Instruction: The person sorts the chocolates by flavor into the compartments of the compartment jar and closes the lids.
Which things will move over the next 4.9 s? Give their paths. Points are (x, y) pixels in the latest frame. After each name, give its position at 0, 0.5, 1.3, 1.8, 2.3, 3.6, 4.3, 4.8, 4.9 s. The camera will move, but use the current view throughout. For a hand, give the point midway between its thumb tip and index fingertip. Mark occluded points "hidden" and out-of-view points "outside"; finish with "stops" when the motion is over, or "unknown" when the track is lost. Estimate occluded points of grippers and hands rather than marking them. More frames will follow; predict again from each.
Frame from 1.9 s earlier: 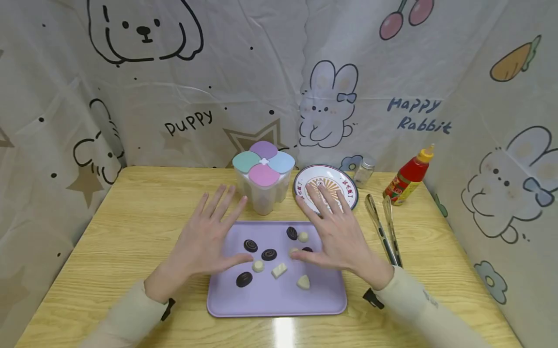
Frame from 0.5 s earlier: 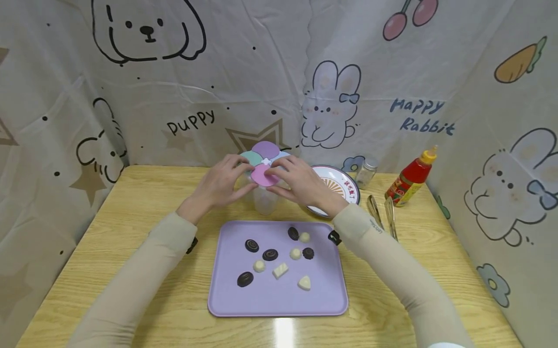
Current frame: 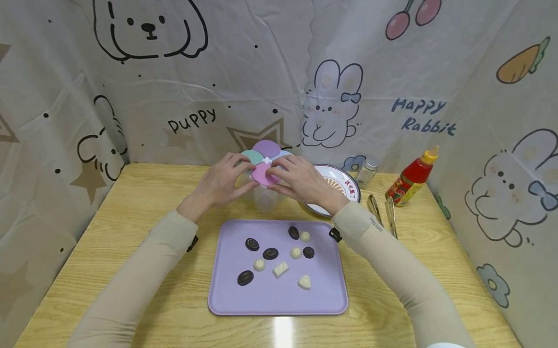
pink petal-shaped jar lid: (263, 174) (264, 174) (264, 168) (267, 163) stops
metal tongs: (386, 221) (386, 221) (386, 221) (386, 221) (386, 221) (387, 236) (393, 229) (398, 224) (400, 222)
left hand: (256, 177) (257, 176) (257, 170) (260, 164) stops
right hand: (268, 181) (268, 181) (271, 170) (275, 164) (311, 180) (385, 228) (393, 231) (402, 229) (401, 227)

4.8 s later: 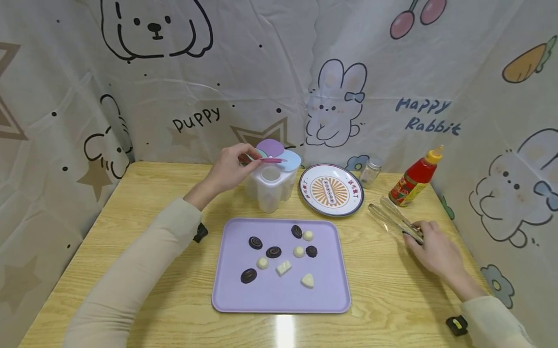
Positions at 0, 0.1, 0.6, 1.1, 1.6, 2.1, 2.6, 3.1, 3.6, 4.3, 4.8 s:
metal tongs: (402, 223) (403, 222) (382, 221) (361, 235) (350, 252) (347, 257) (347, 259) (349, 257) (349, 249) (332, 214) (320, 190)
round dark chocolate: (311, 251) (311, 251) (311, 251) (311, 251) (311, 251) (311, 251) (311, 255) (312, 254) (310, 245) (293, 212) (280, 184)
right hand: (405, 229) (405, 227) (384, 226) (368, 238) (356, 254) (352, 259) (353, 261) (356, 259) (355, 252) (342, 220) (329, 194)

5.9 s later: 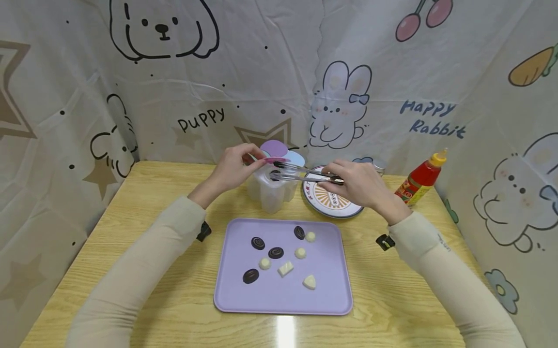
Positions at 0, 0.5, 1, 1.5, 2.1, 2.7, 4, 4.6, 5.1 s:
metal tongs: (314, 176) (318, 180) (337, 199) (339, 224) (334, 234) (332, 236) (327, 217) (320, 186) (314, 176)
round dark chocolate: (276, 175) (270, 207) stops
oval dark chocolate: (299, 232) (299, 232) (299, 232) (299, 232) (299, 232) (297, 235) (290, 215) (282, 181) (276, 171)
right hand: (320, 180) (327, 186) (345, 204) (344, 226) (339, 237) (336, 238) (338, 221) (331, 191) (324, 182)

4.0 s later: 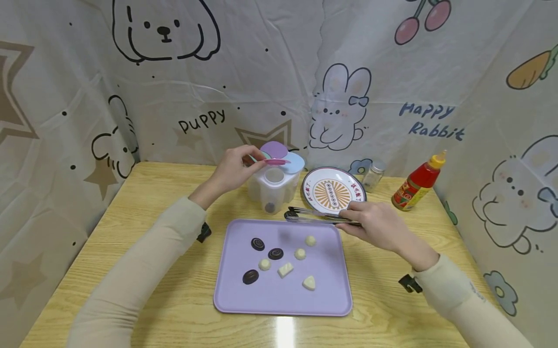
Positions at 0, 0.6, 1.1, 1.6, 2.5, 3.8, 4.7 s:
metal tongs: (327, 217) (320, 187) (314, 177) (313, 176) (325, 204) (313, 245) (311, 248)
oval dark chocolate: (290, 216) (282, 182) (276, 172) (273, 200) stops
right hand: (338, 222) (330, 192) (324, 183) (322, 182) (334, 207) (321, 246) (317, 250)

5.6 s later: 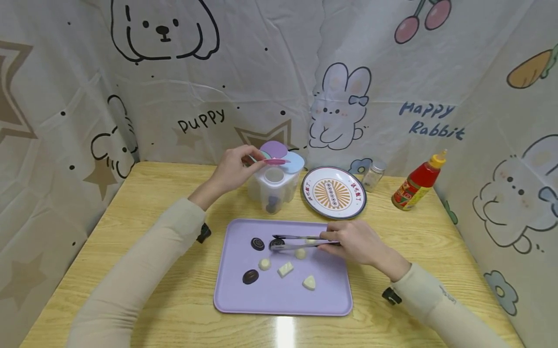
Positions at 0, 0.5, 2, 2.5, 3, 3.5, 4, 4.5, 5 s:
metal tongs: (311, 242) (316, 229) (313, 178) (312, 177) (311, 176) (314, 178) (318, 192) (316, 214) (309, 233)
oval swirled dark chocolate: (276, 245) (281, 229) (277, 173) (276, 173) (275, 173) (271, 201) hidden hidden hidden
right hand: (320, 244) (326, 233) (324, 185) (321, 182) (318, 182) (323, 186) (326, 197) (323, 217) (317, 236)

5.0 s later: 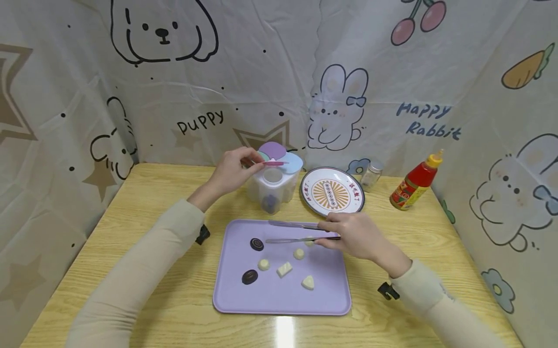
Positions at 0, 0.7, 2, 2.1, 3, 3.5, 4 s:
metal tongs: (308, 233) (298, 241) (293, 241) (293, 241) (298, 240) stops
right hand: (316, 236) (306, 244) (303, 244) (304, 243) (309, 242) (304, 241) (309, 238)

